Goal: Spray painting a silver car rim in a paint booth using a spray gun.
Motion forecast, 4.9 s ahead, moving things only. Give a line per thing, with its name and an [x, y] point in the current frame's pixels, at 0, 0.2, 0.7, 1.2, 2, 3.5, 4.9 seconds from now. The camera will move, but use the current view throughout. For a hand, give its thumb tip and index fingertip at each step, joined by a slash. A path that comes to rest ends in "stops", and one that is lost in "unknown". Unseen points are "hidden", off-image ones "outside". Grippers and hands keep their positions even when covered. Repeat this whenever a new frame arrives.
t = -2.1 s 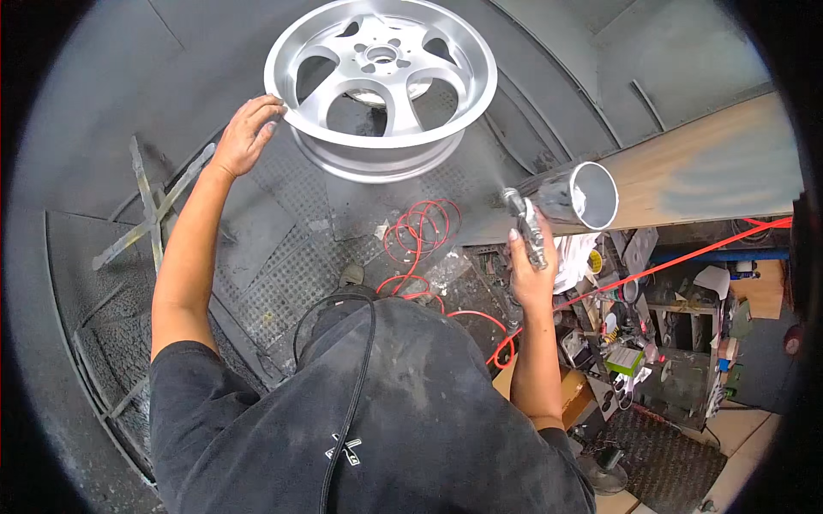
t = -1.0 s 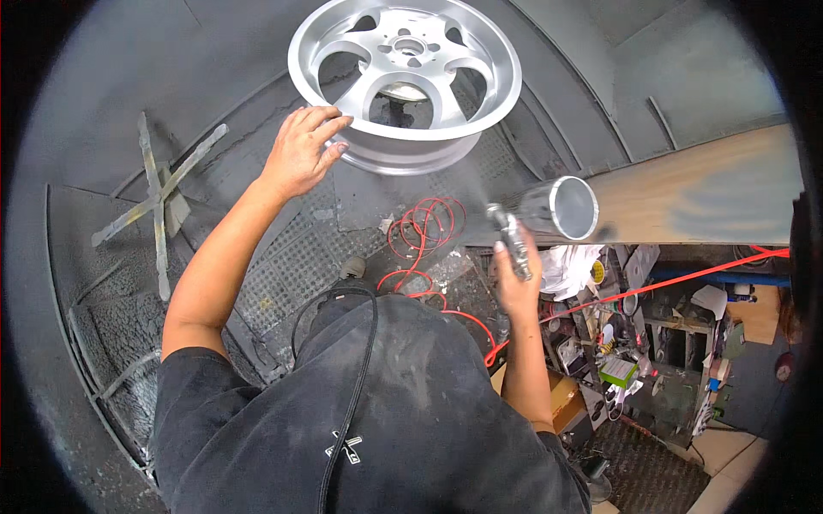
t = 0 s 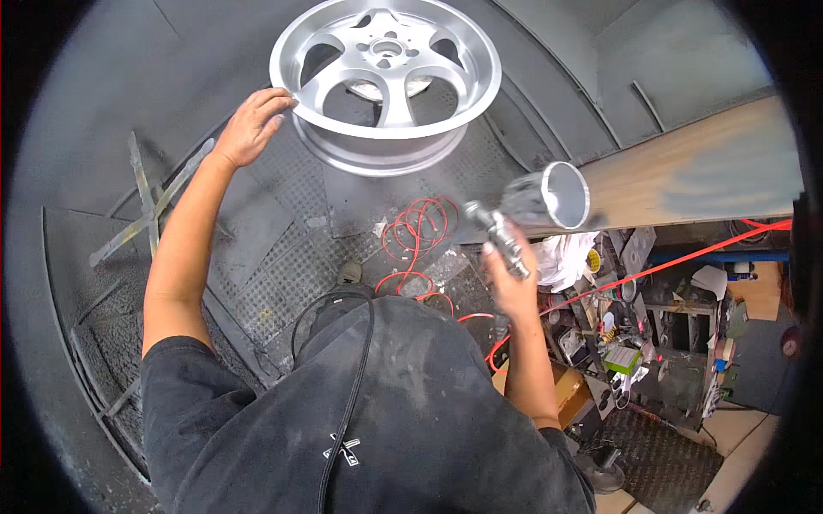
metal spray gun with paint cup: [509, 225] [479, 245] [496, 227] [522, 213] [508, 224] [453, 242] [471, 253]
left hand: [278, 118]/[291, 100] [271, 97]/[277, 86] [356, 152]/[356, 124] [317, 141]/[318, 114] [282, 112]/[292, 93] [306, 134]/[312, 111] [274, 164]/[271, 148]
right hand: [486, 247]/[497, 220] [458, 280]/[458, 246] [473, 254]/[479, 224] [498, 230]/[507, 208] [486, 248]/[493, 225] [437, 270]/[441, 242] [457, 282]/[458, 252]

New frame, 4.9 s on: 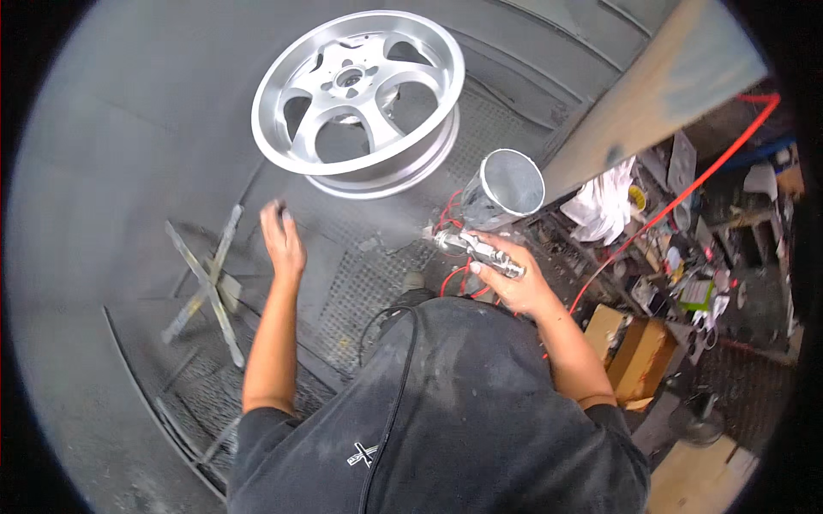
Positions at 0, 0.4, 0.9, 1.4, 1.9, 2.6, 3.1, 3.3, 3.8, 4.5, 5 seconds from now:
metal spray gun with paint cup: [482, 234] [558, 191] [518, 245] [569, 180] [503, 110] [482, 11] [500, 12] [504, 16] [470, 13] [516, 23] [494, 17]
left hand: [287, 214]/[281, 200] [374, 321]/[377, 329] [412, 344]/[409, 349] [401, 268]/[395, 275] [390, 229]/[398, 228] [372, 220]/[387, 219] [368, 214]/[381, 212] [361, 215]/[377, 213] [330, 203]/[341, 202] [347, 212]/[364, 211] [295, 190]/[312, 185]
right hand: [476, 267]/[471, 237] [540, 210]/[546, 184] [514, 284]/[498, 251] [554, 210]/[553, 174] [496, 153]/[489, 113] [471, 34]/[473, 19] [488, 36]/[488, 20] [493, 36]/[493, 21] [466, 34]/[461, 24] [504, 43]/[502, 27] [482, 39]/[479, 23]

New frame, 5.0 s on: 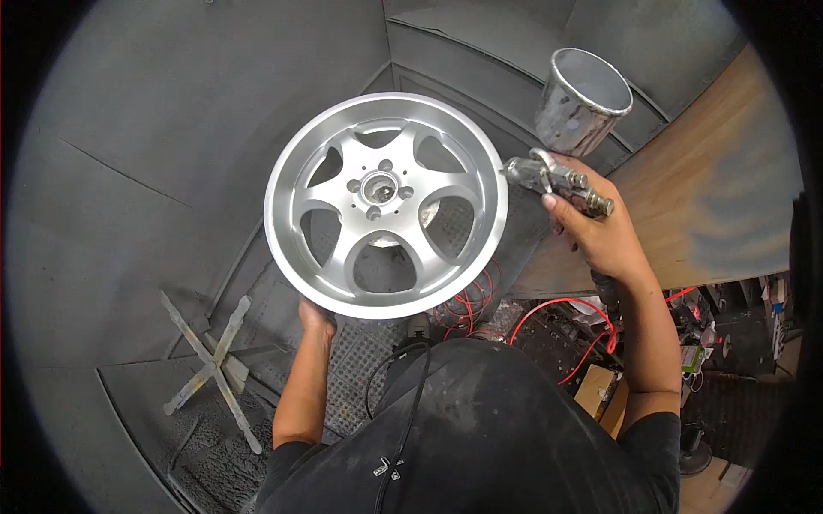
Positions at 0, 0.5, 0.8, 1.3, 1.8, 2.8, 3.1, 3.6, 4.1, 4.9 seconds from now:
silver car rim: [386, 204] [386, 202] [389, 202] [387, 202] [389, 203] [391, 208] [383, 212] [380, 213] [376, 211] [371, 213]
metal spray gun with paint cup: [562, 167] [566, 173] [567, 164] [567, 174] [569, 174] [574, 186] [548, 211] [572, 196] [560, 217] [482, 265]
left hand: [305, 283]/[321, 276] [364, 304]/[386, 305] [334, 293]/[355, 292] [310, 288]/[332, 279] [338, 297]/[361, 298] [344, 301]/[366, 302] [306, 282]/[325, 277] [352, 311]/[372, 308] [308, 296]/[327, 288] [310, 303]/[332, 297]
right hand: [547, 201]/[541, 166] [556, 210]/[549, 173] [552, 200]/[546, 166] [555, 208]/[549, 174] [557, 202]/[552, 173] [559, 218]/[558, 187] [541, 256]/[529, 218] [559, 228]/[560, 192] [556, 256]/[547, 215] [491, 311]/[469, 275]

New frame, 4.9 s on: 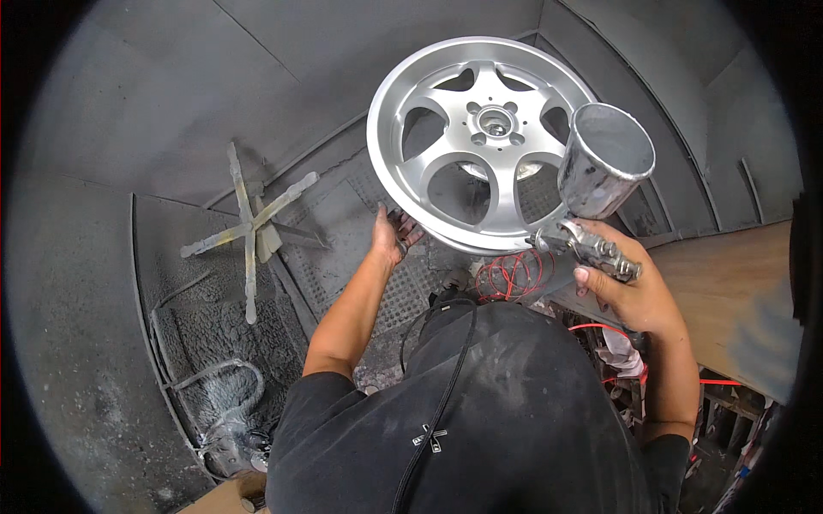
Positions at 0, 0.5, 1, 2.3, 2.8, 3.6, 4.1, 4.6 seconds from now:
metal spray gun with paint cup: [589, 229] [627, 242] [602, 229] [585, 257] [588, 265] [587, 254] [591, 258] [640, 280]
left hand: [381, 202]/[402, 208] [403, 224]/[422, 224] [442, 249]/[452, 247] [450, 255]/[460, 253] [444, 246]/[454, 242] [466, 260]/[474, 253] [449, 251]/[454, 244] [465, 255]/[472, 250]
right hand: [580, 274]/[571, 234] [612, 285]/[611, 246] [587, 278]/[584, 233] [576, 297]/[574, 257] [578, 301]/[576, 264] [571, 298]/[568, 258] [581, 294]/[577, 257] [625, 299]/[634, 264]

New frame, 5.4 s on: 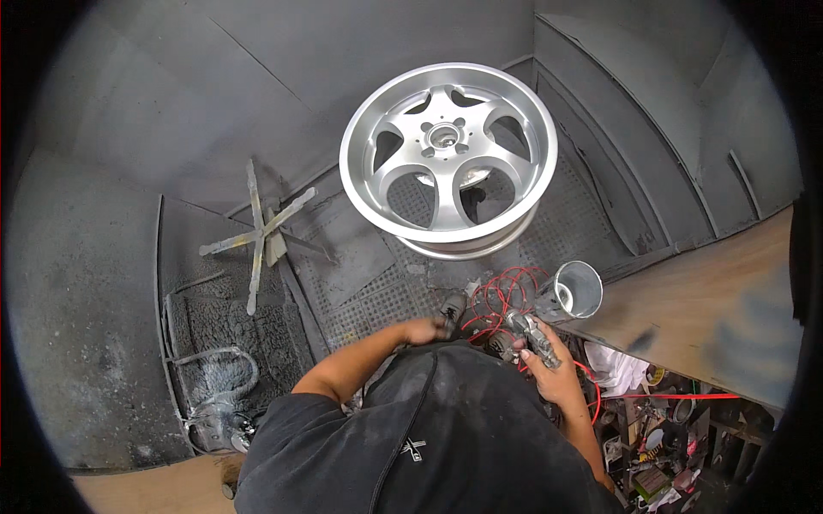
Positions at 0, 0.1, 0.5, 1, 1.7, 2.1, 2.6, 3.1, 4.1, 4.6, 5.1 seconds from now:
metal spray gun with paint cup: [543, 324] [540, 318] [567, 239] [445, 89] [430, 88] [451, 86] [467, 128] [439, 108] [485, 122] [479, 141] [510, 165]
left hand: [451, 335]/[454, 331] [433, 338]/[440, 335] [408, 279]/[417, 290] [375, 177]/[386, 180] [378, 224]/[391, 227] [391, 240]/[402, 244] [403, 255]/[414, 257] [384, 220]/[395, 221] [400, 238]/[410, 242] [405, 257]/[414, 256] [398, 240]/[408, 244]
right hand: [526, 351]/[530, 319] [522, 348]/[527, 312] [542, 284]/[553, 235] [428, 119]/[441, 103] [417, 120]/[426, 102] [439, 119]/[444, 102] [453, 167]/[462, 136] [429, 144]/[432, 120] [461, 155]/[485, 126] [455, 183]/[475, 147] [480, 206]/[514, 174]

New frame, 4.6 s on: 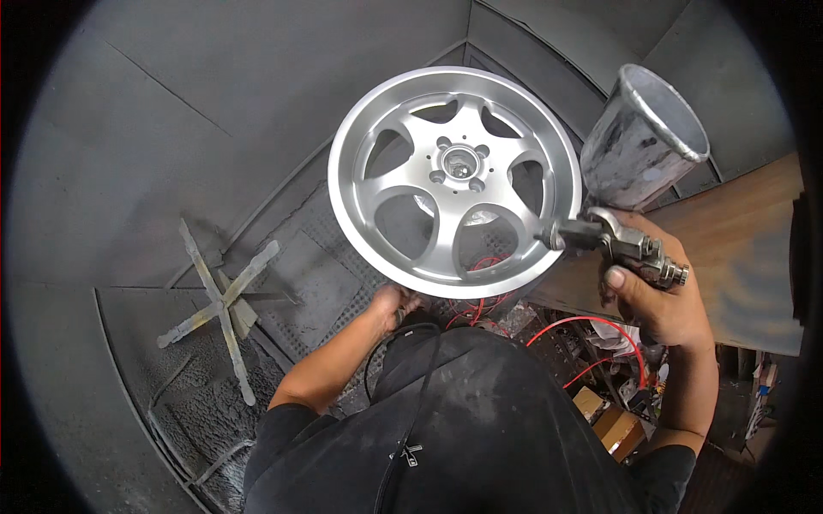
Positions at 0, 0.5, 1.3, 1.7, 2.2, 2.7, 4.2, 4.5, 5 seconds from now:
silver car rim: [454, 181] [456, 183] [459, 184] [458, 178] [457, 178] [472, 186] [464, 190] [464, 181] [463, 181]
metal spray gun with paint cup: [617, 225] [632, 243] [662, 221] [612, 282] [538, 127] [547, 92] [465, 127] [474, 92] [532, 72]
left hand: [407, 290]/[415, 286] [397, 275]/[409, 277] [415, 297]/[419, 295] [418, 296]/[425, 287] [409, 288]/[415, 284] [367, 240]/[379, 237] [389, 265]/[398, 258] [411, 293]/[416, 283] [378, 255]/[389, 252]
right hand: [608, 277]/[599, 222] [626, 294]/[619, 241] [645, 254]/[650, 204] [605, 324]/[598, 281] [528, 170]/[515, 135] [534, 118]/[527, 105] [464, 167]/[449, 139] [460, 126]/[454, 102] [517, 98]/[513, 84]

